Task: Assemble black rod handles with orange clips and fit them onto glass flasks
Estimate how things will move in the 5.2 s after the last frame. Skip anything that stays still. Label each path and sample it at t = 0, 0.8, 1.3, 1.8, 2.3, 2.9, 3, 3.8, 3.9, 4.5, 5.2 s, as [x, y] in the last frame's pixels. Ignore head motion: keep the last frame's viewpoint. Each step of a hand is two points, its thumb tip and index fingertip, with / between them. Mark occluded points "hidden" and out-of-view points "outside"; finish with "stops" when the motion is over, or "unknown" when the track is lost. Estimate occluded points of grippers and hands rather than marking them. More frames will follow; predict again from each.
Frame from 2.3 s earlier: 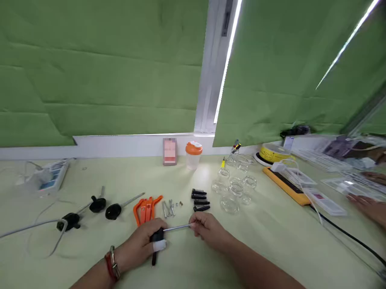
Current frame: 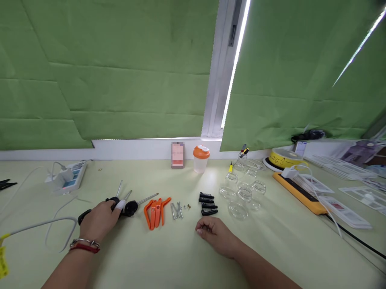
black handle with metal rod: [123, 204] [118, 211] stops
black handle with metal rod: [115, 198] [115, 201] [176, 217] [183, 244] [179, 245] [178, 246] [178, 245] [179, 236] [181, 234] [182, 234] [180, 231]
small metal nut: [189, 207] [189, 207] [189, 207] [189, 207] [189, 207] [190, 206] [190, 206] hidden hidden hidden [205, 226]
left hand: [122, 202]/[117, 213] [108, 203]/[108, 202] [149, 228]/[167, 221] [175, 271]/[183, 238] [172, 286]/[186, 235] [177, 259]/[187, 236] [176, 253]/[186, 236] [175, 244]/[180, 241] [176, 243]/[180, 241] [175, 243]/[180, 242] [173, 240]/[181, 230]
right hand: [199, 231]/[198, 234] [199, 231]/[198, 234] [201, 224]/[198, 216] [200, 234]/[196, 237] [195, 230]/[193, 232] [190, 205]/[190, 207] [191, 205]/[191, 208] [202, 228]/[202, 224] stops

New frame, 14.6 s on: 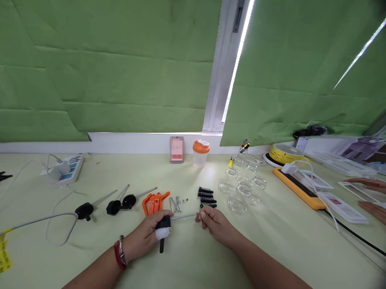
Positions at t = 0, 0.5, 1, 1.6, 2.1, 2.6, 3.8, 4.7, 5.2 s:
black handle with metal rod: [168, 221] [105, 200] [107, 210] stops
black handle with metal rod: [87, 209] [91, 203] [94, 198] [94, 190] [166, 233] [165, 232] [166, 228] stops
small metal nut: [187, 199] [187, 199] [187, 199] [187, 199] [187, 199] [187, 199] [197, 218] stops
left hand: [168, 226]/[173, 216] [104, 202]/[105, 205] [98, 197]/[96, 194] [102, 189]/[96, 183] [169, 242]/[171, 235] [169, 239]/[172, 233] [171, 233]/[173, 230] [172, 234]/[176, 228] [173, 234]/[176, 227]
right hand: [201, 212]/[199, 221] [201, 212]/[198, 223] [201, 213]/[198, 224] [201, 213]/[198, 224] [199, 215]/[198, 223] [192, 203]/[188, 201] [200, 224]/[198, 223] [197, 222]/[197, 220] [198, 222]/[199, 221]

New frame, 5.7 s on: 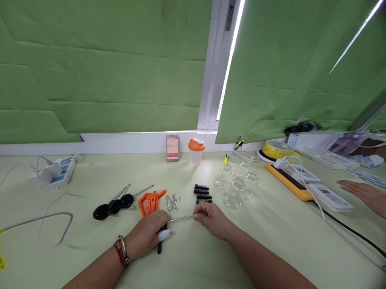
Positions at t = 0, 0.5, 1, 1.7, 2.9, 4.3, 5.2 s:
small metal nut: [194, 215] [184, 213] [182, 215] [194, 214] stops
right hand: [194, 216]/[195, 217] [194, 219]/[192, 218] [185, 219]/[180, 216] [197, 219]/[195, 219] [195, 215]/[194, 217] [195, 217]/[193, 217] [196, 216]/[195, 215]

